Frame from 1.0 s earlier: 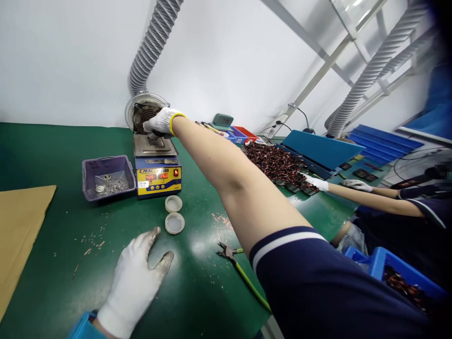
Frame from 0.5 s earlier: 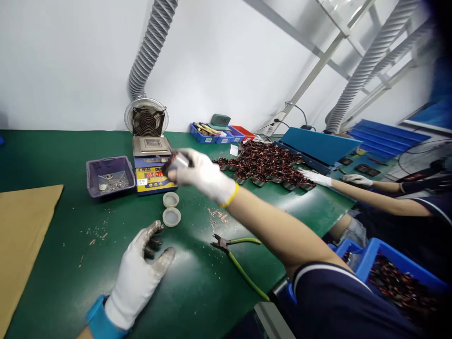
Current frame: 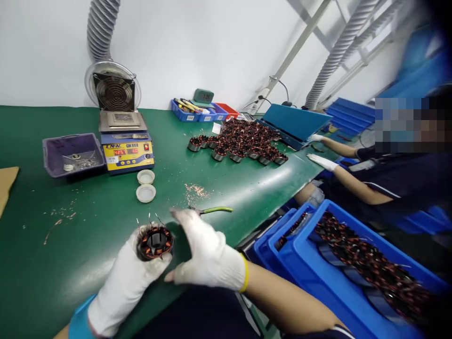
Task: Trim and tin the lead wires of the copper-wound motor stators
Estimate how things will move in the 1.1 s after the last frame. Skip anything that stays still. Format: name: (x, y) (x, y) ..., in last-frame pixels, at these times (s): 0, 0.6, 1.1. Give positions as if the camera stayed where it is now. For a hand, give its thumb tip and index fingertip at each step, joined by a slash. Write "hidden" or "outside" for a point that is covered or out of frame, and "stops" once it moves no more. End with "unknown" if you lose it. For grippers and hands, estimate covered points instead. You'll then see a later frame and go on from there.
copper-wound motor stator: (155, 242) (149, 251) (142, 259)
green-handled wire cutters: (206, 211) (209, 216) (195, 227)
left hand: (170, 247)/(158, 228) (160, 265)/(154, 231) (140, 271)/(154, 237)
right hand: (165, 276)/(169, 208) (227, 235)/(219, 214) (206, 230)/(193, 208)

